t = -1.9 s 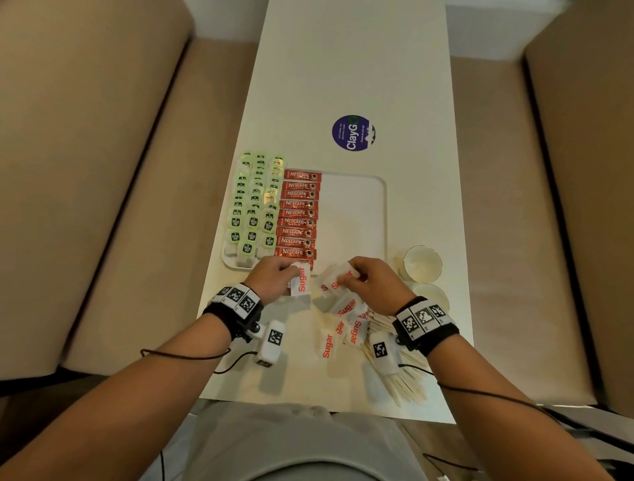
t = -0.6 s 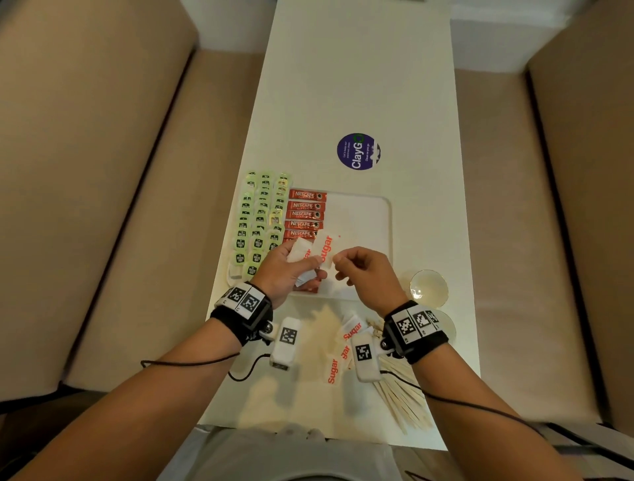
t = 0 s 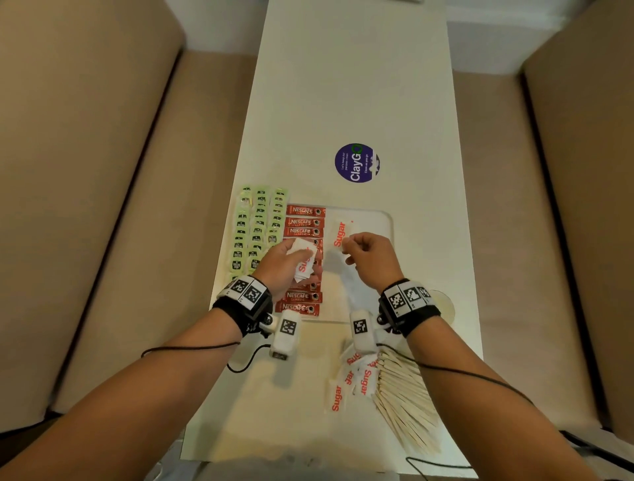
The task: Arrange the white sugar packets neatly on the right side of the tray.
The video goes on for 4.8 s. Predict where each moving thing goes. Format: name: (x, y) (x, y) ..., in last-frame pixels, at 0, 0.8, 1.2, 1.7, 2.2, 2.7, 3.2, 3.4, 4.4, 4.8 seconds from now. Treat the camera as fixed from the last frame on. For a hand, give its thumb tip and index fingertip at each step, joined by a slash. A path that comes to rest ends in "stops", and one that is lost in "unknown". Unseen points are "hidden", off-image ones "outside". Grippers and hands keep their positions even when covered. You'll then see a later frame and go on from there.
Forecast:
white sugar packet: (341, 234) (335, 219) stops
white sugar packet: (303, 260) (297, 244) (303, 241) (322, 228) (348, 225) (356, 222) stops
white sugar packet: hidden hidden hidden (309, 231) (324, 234) (311, 231) (312, 231) (311, 233) (321, 236) (325, 245)
left hand: (310, 253)/(315, 248) (295, 244)/(302, 232) (301, 242)/(305, 232) (317, 229)/(316, 222) (329, 233)/(329, 222) (314, 233)/(315, 221) (316, 233)/(316, 221) (316, 234)/(312, 223) (318, 235)/(316, 224) (319, 243)/(319, 232)
right hand: (346, 239)/(343, 248) (343, 223)/(346, 235) (339, 222)/(343, 237) (341, 220)/(339, 235) (355, 225)/(352, 229) (365, 224)/(360, 229) (362, 223)/(360, 235) (360, 224)/(359, 235) (330, 235)/(329, 247) (331, 245)/(331, 252)

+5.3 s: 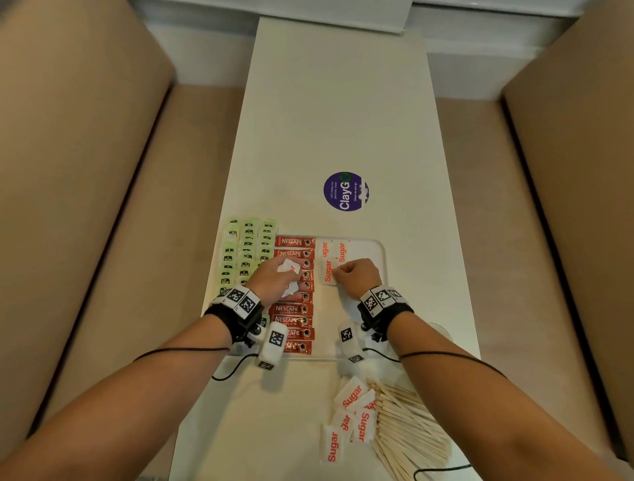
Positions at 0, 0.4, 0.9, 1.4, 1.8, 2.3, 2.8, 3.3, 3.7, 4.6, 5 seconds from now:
white sugar packet: (290, 275) (291, 276) (293, 275) (304, 277) (314, 279) (347, 269) (342, 268) stops
white sugar packet: hidden hidden hidden (289, 282) (298, 285) (297, 283) (296, 282) (298, 283) (309, 282) (324, 287) (323, 287)
left hand: (299, 277)/(303, 267) (294, 279)/(305, 267) (297, 281)/(305, 268) (303, 272)/(303, 265) (312, 270)/(311, 268) (303, 284)/(309, 272) (302, 283)/(307, 269) (306, 283)/(308, 282) (313, 287)/(311, 275) (301, 286)/(298, 281) (288, 314)/(288, 311)
right hand: (335, 270)/(335, 279) (334, 269)/(335, 279) (331, 268)/(334, 277) (318, 260)/(316, 274) (322, 271)/(322, 282) (357, 266)/(357, 277) (352, 265)/(352, 276) (348, 259)/(353, 267) (322, 269)/(323, 281) (333, 284)/(333, 298) (331, 282)/(335, 297)

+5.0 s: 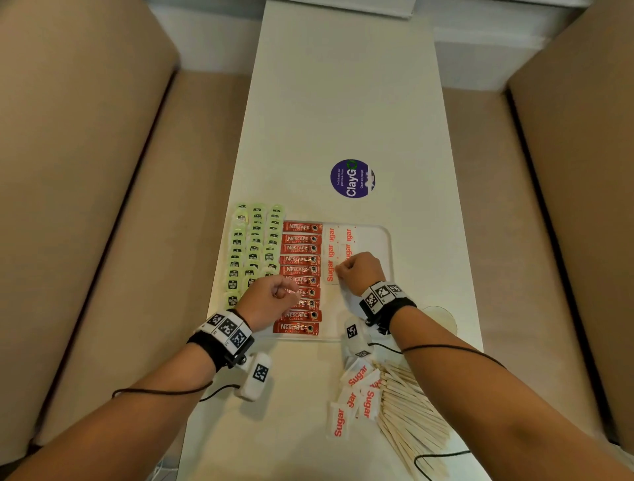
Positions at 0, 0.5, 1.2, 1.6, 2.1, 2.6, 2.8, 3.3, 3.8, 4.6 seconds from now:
white sugar packet: hidden hidden hidden hidden hidden (352, 370) (352, 358) (352, 337) (344, 321) (353, 273)
white sugar packet: hidden hidden hidden hidden hidden (340, 360) (333, 355) (337, 343) (330, 335) (323, 287)
left hand: (297, 295)/(297, 293) (295, 306)/(295, 303) (337, 365)/(335, 353) (359, 381)/(355, 346) (354, 380)/(348, 360) (340, 367)/(333, 362) (338, 360)/(340, 360) (352, 354)/(349, 331) (346, 338)/(345, 320) (328, 297)/(324, 269)
right hand: (338, 267)/(342, 281) (339, 264)/(350, 283) (368, 361)/(368, 346) (372, 383)/(372, 348) (372, 381)/(373, 367) (367, 372)/(365, 371) (367, 361)/(364, 358) (364, 326)/(357, 318) (358, 330)/(358, 345) (363, 275)/(360, 285)

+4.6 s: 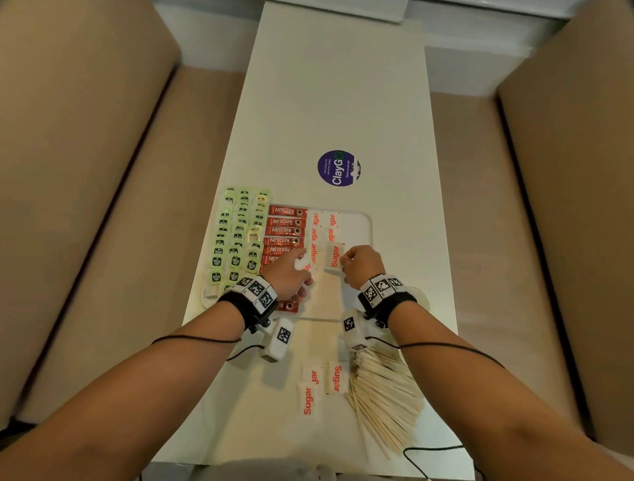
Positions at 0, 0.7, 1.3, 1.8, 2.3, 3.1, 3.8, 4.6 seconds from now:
white sugar packet: (303, 265) (311, 272) (316, 277) (314, 277) (305, 273) (312, 281) (317, 271) (312, 268)
white sugar packet: hidden hidden hidden hidden hidden (295, 294) (280, 292) (278, 291)
left hand: (306, 274)/(305, 249) (313, 279)/(308, 245) (319, 285)/(315, 248) (318, 285)/(316, 249) (310, 272)/(314, 248) (307, 283)/(310, 281) (282, 289)/(289, 281) (279, 289)/(287, 280)
right hand: (343, 257)/(340, 266) (340, 253)/(337, 265) (340, 254)/(341, 269) (339, 254)/(339, 267) (327, 251)/(323, 261) (323, 272)/(323, 275) (325, 270)/(326, 282) (319, 265)/(323, 273)

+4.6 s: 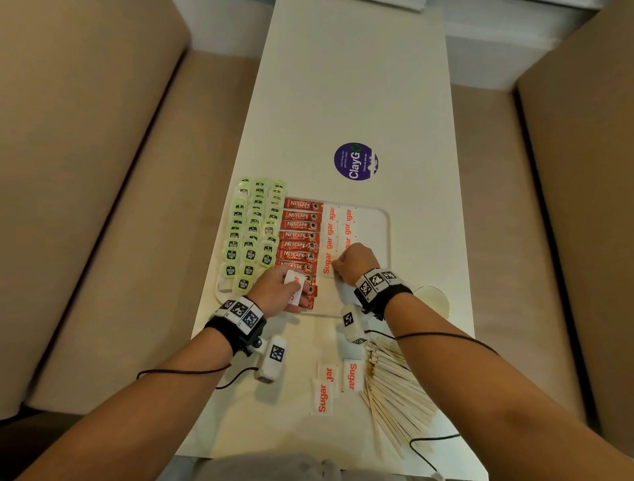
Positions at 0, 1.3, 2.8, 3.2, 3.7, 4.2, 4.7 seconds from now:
white sugar packet: (294, 287) (324, 286) (347, 263) stops
white sugar packet: (353, 376) (353, 376) (353, 376) (351, 381) (350, 364) (344, 327) (331, 307)
white sugar packet: (323, 397) (323, 397) (323, 397) (324, 400) (321, 374) (318, 335) (312, 325)
white sugar packet: (329, 374) (329, 374) (329, 374) (329, 375) (324, 344) (318, 311) (311, 299)
left hand: (296, 285)/(303, 276) (315, 281)/(317, 285) (323, 373)/(320, 353) (333, 396)/(332, 356) (327, 371)/(320, 367) (323, 324)/(330, 312) (326, 315)/(328, 300)
right hand: (335, 261)/(338, 269) (332, 283)/(335, 295) (346, 361)/(349, 344) (349, 396)/(351, 359) (350, 363)/(349, 354) (346, 329)/(346, 323) (341, 310)/(342, 313)

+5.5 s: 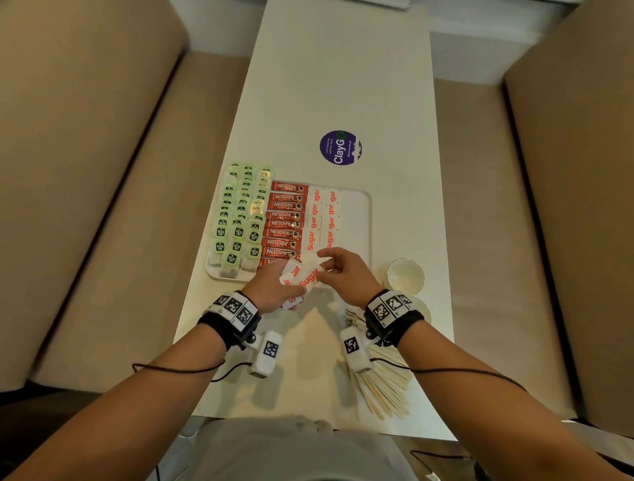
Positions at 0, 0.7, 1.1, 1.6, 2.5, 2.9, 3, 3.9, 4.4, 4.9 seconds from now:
white sugar packet: (310, 276) (312, 265) (316, 257) (308, 258) stops
white sugar packet: (292, 297) (291, 287) (276, 288) (274, 282) (287, 270) (298, 277) (299, 279) (331, 261) stops
white sugar packet: (293, 272) (289, 263) (277, 267) (277, 266) (275, 283) (283, 288) (284, 291) (283, 288) (282, 281) (302, 268)
left hand: (305, 290)/(306, 270) (302, 271)/(303, 262) (284, 273)/(287, 270) (279, 274)/(282, 268) (282, 266)/(285, 262) (292, 272)/(296, 270) (293, 275)/(297, 274) (292, 281)/(297, 273) (295, 284)/(294, 274) (305, 264)/(303, 255)
right hand: (318, 273)/(318, 257) (318, 263)/(318, 270) (323, 253)/(323, 262) (316, 256)/(320, 261) (310, 256)/(312, 268) (304, 268)/(306, 275) (305, 268)/(306, 272) (335, 256)/(338, 266) (334, 256)/(336, 264) (310, 259)/(315, 269)

